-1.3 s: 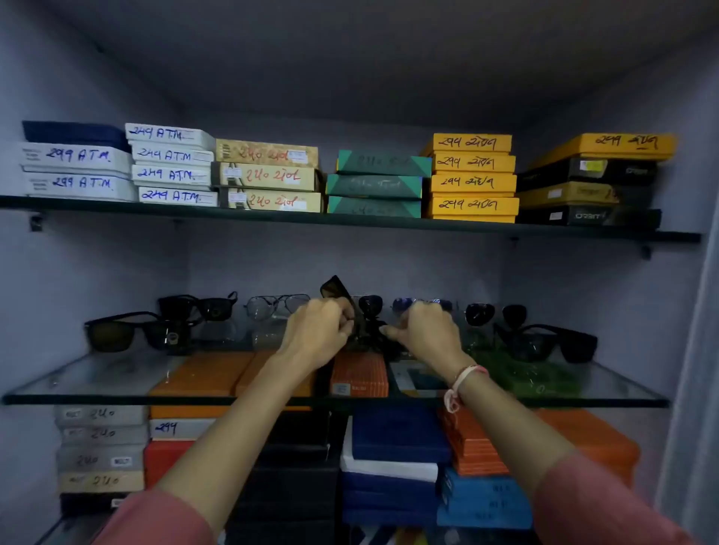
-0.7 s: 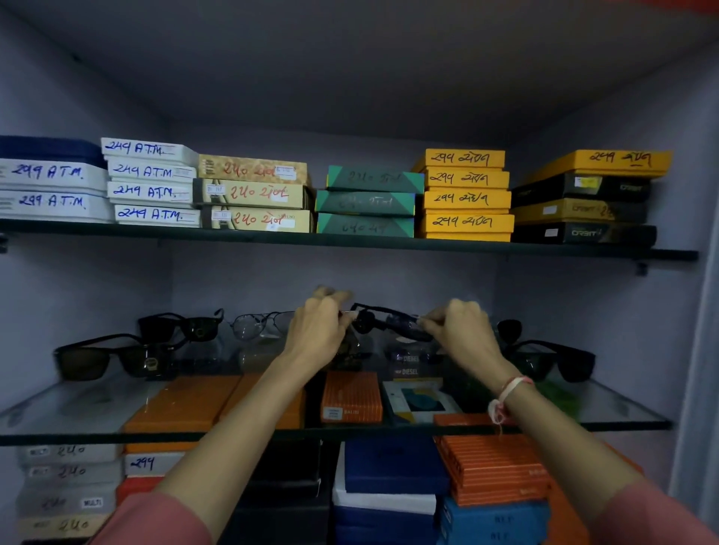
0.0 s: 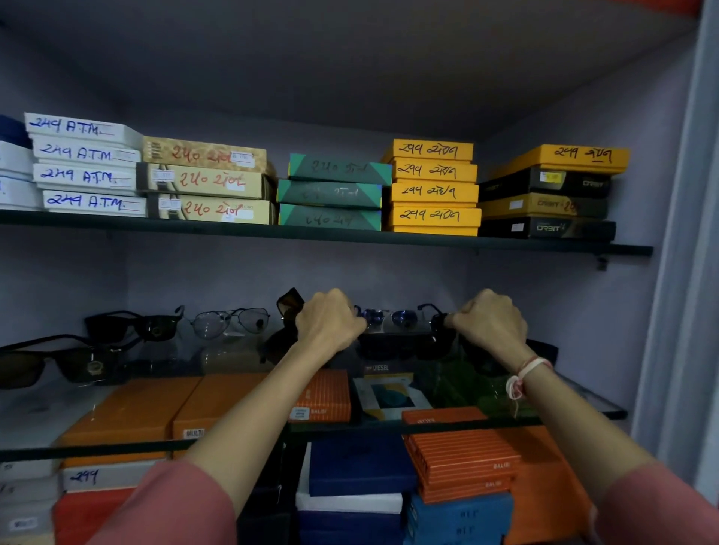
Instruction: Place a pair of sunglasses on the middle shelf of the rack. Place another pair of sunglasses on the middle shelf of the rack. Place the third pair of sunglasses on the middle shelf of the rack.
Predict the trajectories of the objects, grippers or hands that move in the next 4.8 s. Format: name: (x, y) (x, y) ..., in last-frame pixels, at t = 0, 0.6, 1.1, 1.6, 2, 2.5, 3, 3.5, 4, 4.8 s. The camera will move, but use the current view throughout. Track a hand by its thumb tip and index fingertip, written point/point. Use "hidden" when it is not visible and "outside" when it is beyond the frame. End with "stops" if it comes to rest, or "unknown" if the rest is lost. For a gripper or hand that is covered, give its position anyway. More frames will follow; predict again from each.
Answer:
black sunglasses: (402, 343) (415, 356) (409, 356) (402, 357) stops
dark brown-lens sunglasses: (292, 310) (292, 310) (292, 310) (268, 316) (272, 302) (297, 325) (314, 356) stops
brown-framed sunglasses: (277, 343) (277, 343) (277, 343) (277, 343) (277, 343) (277, 343) (277, 343) (267, 331) (261, 317) (245, 317)
left hand: (356, 320)/(349, 329) (383, 333)/(369, 342) (289, 336)/(263, 331) (247, 316)/(224, 325) (259, 272)/(246, 297) (272, 313)/(263, 321) (282, 341)/(270, 348) (262, 337)/(236, 331) (215, 322)/(207, 309) (160, 300)/(150, 299)
right hand: (447, 318)/(464, 332) (449, 331)/(471, 332) (339, 321)/(348, 319) (303, 335)/(307, 330) (302, 286)/(310, 299) (334, 307)/(342, 301) (347, 331)/(367, 328) (347, 324)/(365, 326) (277, 284)/(284, 281) (231, 292)/(245, 287)

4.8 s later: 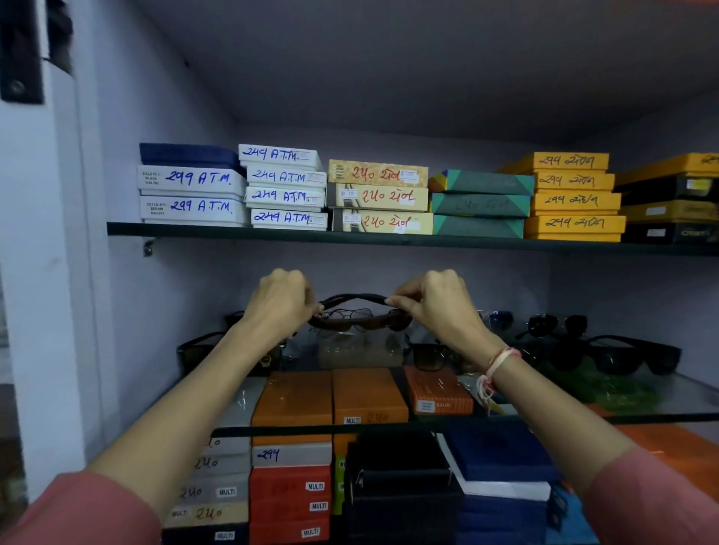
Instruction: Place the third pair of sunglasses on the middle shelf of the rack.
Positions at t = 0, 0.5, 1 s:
brown-framed sunglasses: (359, 317) (355, 335) (350, 354)
left hand: (321, 302)/(307, 301) (308, 312)/(305, 318) (305, 336)/(301, 331)
right hand: (387, 295)/(391, 290) (394, 312)/(400, 311) (385, 332)/(394, 328)

